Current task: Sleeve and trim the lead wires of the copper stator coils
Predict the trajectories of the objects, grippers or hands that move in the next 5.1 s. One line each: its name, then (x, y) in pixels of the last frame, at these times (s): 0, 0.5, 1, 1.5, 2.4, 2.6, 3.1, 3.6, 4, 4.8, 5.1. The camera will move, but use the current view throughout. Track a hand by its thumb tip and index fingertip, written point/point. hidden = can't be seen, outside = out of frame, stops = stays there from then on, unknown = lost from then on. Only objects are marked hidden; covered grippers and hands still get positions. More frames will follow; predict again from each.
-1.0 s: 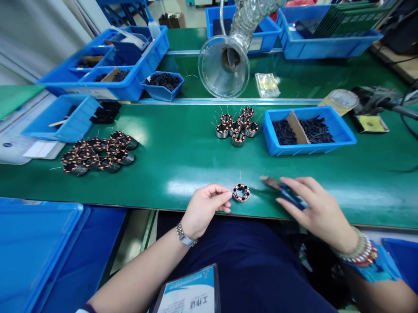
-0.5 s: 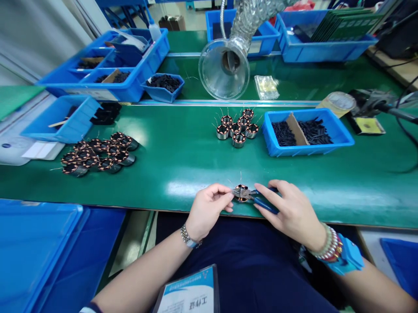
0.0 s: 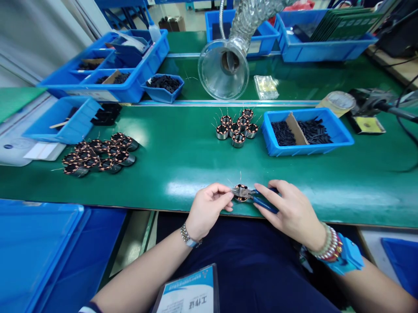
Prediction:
blue-handled cutting pliers: (256, 197) (257, 198) (269, 185) (264, 184) (265, 186) (266, 185) (260, 191) (262, 192) (262, 192) (315, 166) (319, 173)
copper stator coil: (242, 193) (241, 193) (242, 193) (242, 193) (242, 194) (242, 194) (241, 193) (241, 194) (241, 194) (227, 144) (229, 140)
left hand: (234, 193)/(232, 194) (235, 193)/(232, 194) (246, 179)/(243, 176) (246, 177)/(245, 180) (245, 178)/(244, 180) (245, 178)/(244, 177) (237, 183)/(236, 185) (237, 186)/(238, 186) (237, 186)/(238, 187) (234, 153)/(222, 132) (229, 151)/(216, 131)
right hand: (259, 205)/(256, 186) (259, 206)/(256, 188) (271, 195)/(270, 177) (266, 193)/(265, 176) (266, 194)/(265, 177) (267, 194)/(265, 177) (263, 199)/(261, 180) (263, 200)/(260, 181) (263, 201)/(260, 183) (312, 169)/(313, 157) (296, 143)/(289, 142)

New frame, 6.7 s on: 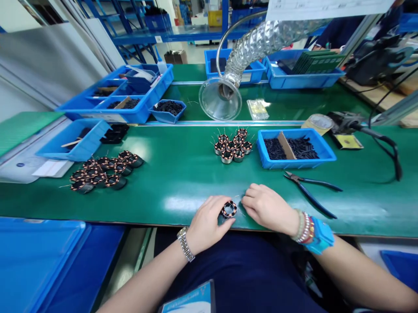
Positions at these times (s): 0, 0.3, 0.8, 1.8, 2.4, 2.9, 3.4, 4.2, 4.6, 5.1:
blue-handled cutting pliers: (307, 187) (307, 187) (307, 187) (307, 187) (307, 187) (303, 185) (262, 200) (298, 185) (302, 185) (302, 185)
small black insulating sleeve: hidden hidden hidden (240, 196) (252, 188) (252, 189) (252, 189) (252, 189) (245, 186) (237, 183)
left hand: (233, 219)/(233, 201) (237, 224)/(236, 203) (238, 219)/(238, 204) (237, 219)/(241, 200) (238, 199)/(240, 196) (241, 198)/(241, 200) (241, 198)/(240, 201) (240, 200)/(240, 196) stops
right hand: (245, 206)/(250, 210) (241, 204)/(237, 206) (237, 198)/(235, 204) (244, 190)/(242, 194) (257, 188)/(255, 184) (301, 194)/(305, 181) (258, 208)/(256, 192) (289, 190)/(294, 179) (250, 191)/(254, 194) (244, 185)/(244, 185)

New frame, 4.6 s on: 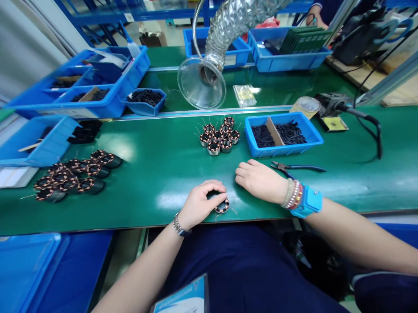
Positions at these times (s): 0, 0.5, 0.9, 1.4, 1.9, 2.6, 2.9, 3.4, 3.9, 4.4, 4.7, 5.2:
small black insulating sleeve: (233, 178) (225, 176) (229, 175) (227, 187) (226, 187) (227, 189) (225, 189) (224, 190) (224, 190) (225, 191) (226, 193) hidden
right hand: (239, 183)/(243, 185) (233, 177)/(233, 177) (232, 179)/(230, 180) (231, 185)/(230, 184) (231, 187)/(229, 186) (230, 188)/(230, 192) (228, 188)/(227, 192) (227, 189)/(229, 193) (225, 194)/(225, 193) (227, 193)/(225, 195) stops

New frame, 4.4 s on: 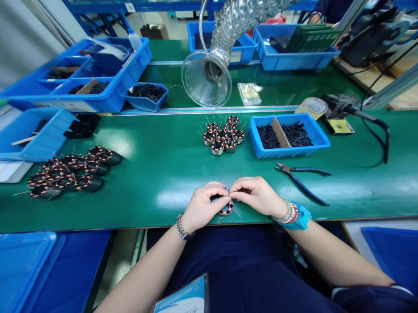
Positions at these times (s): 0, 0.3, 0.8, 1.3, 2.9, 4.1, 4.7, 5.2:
copper stator coil: (225, 207) (225, 207) (226, 207) (224, 206) (223, 237) (218, 212) (191, 204) (214, 204)
left hand: (230, 198)/(232, 199) (230, 198)/(232, 198) (230, 198)/(231, 198) (233, 229)/(225, 196) (219, 236)/(235, 223) (225, 217)/(218, 203) (198, 208)/(189, 193) (218, 214)/(221, 194)
right hand: (231, 195)/(229, 196) (233, 195)/(228, 196) (232, 197)/(228, 198) (230, 196)/(228, 198) (248, 222)/(236, 223) (231, 207)/(228, 210) (220, 225)/(208, 207) (248, 200)/(248, 176)

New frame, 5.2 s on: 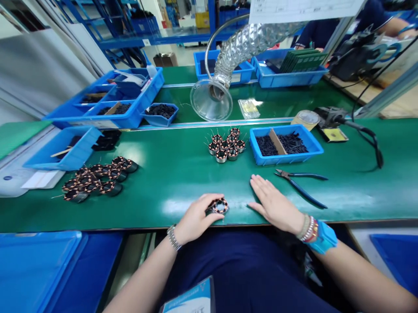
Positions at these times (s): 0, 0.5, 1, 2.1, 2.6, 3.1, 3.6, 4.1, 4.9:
blue-handled cutting pliers: (297, 182) (297, 182) (297, 182) (297, 182) (297, 182) (297, 182) (297, 182) (297, 182) (249, 193)
copper stator coil: (219, 207) (225, 207) (227, 206) (228, 203) stops
left hand: (223, 216)/(226, 198) (216, 207)/(220, 204) (217, 206)/(220, 208) (199, 193)/(196, 196) (213, 199)/(211, 204) (205, 198)/(205, 203) (211, 205)/(211, 210) (230, 200)/(223, 188) (230, 189)/(230, 190)
right hand: (250, 204)/(249, 181) (224, 217)/(218, 200) (225, 217)/(218, 201) (223, 212)/(222, 197) (223, 211)/(222, 197) (222, 212)/(223, 198) (222, 209)/(229, 202) (276, 192)/(285, 173) (255, 205)/(251, 188)

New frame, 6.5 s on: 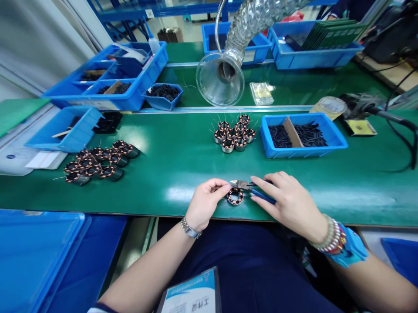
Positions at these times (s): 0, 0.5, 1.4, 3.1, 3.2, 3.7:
blue-handled cutting pliers: (253, 190) (253, 190) (297, 181) (322, 176) stops
copper stator coil: (234, 196) (234, 196) (216, 154) (220, 145) stops
copper stator coil: (113, 173) (113, 173) (113, 173) (125, 176) (164, 181) (231, 199)
left hand: (231, 186)/(231, 186) (232, 187)/(232, 186) (221, 159)/(219, 157) (144, 177)/(141, 175) (172, 183)/(170, 182) (230, 206)/(232, 199)
right hand: (256, 198)/(252, 179) (255, 199)/(251, 181) (298, 188)/(296, 172) unknown

